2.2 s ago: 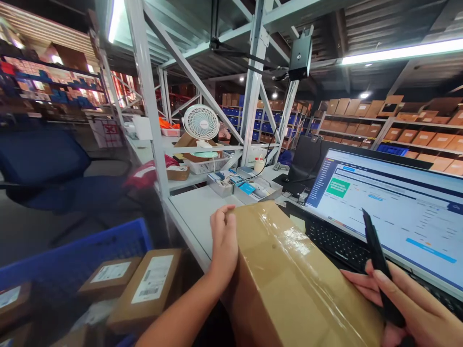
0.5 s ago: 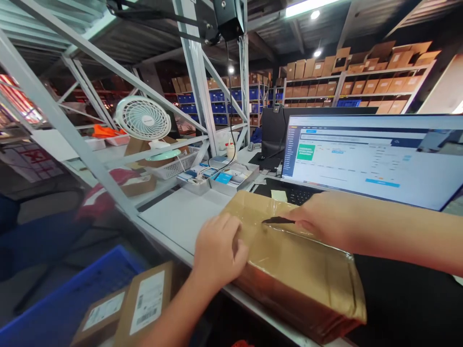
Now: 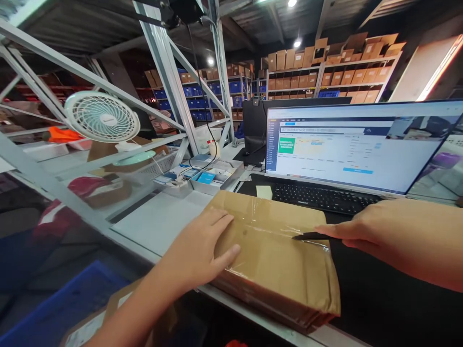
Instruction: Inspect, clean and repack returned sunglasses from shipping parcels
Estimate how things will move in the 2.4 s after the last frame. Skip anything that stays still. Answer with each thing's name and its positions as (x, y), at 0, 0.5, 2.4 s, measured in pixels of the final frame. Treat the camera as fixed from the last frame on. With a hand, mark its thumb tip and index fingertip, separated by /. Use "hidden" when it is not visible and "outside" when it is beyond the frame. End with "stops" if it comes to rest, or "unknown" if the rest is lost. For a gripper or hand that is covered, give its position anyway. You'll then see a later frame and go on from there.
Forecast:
brown cardboard shipping box: (271, 255) (266, 253) (267, 279)
black utility knife: (313, 236) hidden (288, 197)
left hand: (232, 245)/(234, 220) (239, 226)/(230, 232) (217, 258)/(199, 278)

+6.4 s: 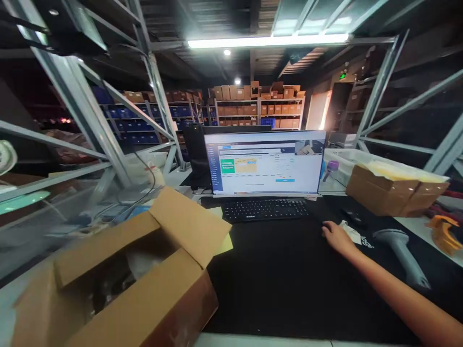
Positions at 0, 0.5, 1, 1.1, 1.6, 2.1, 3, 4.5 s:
brown cardboard shipping box: (130, 284) (130, 284) (140, 314) (125, 327) (138, 326) (138, 314) (117, 330) outside
sunglasses retail box: (110, 289) (110, 289) (110, 289) (110, 289) (110, 289) (110, 289) (123, 309) hidden
right hand: (313, 226)/(315, 225) (284, 194)/(282, 190) (148, 274)/(167, 275) (144, 254)/(171, 267) outside/(164, 303) (190, 330)/(194, 318) (106, 331)/outside unknown

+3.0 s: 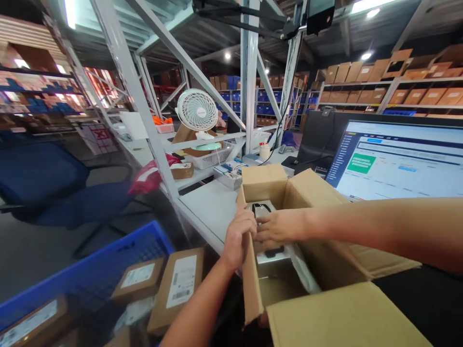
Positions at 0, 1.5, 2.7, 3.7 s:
brown cardboard shipping box: (304, 255) (218, 195) (226, 194) (226, 194)
sunglasses retail box: (268, 236) hidden outside outside
frosted white plastic pouch: (302, 268) hidden (401, 261) (305, 268)
left hand: (240, 230)/(253, 241) (222, 205)/(224, 220) (382, 238)/(366, 229) (316, 215)/(324, 230)

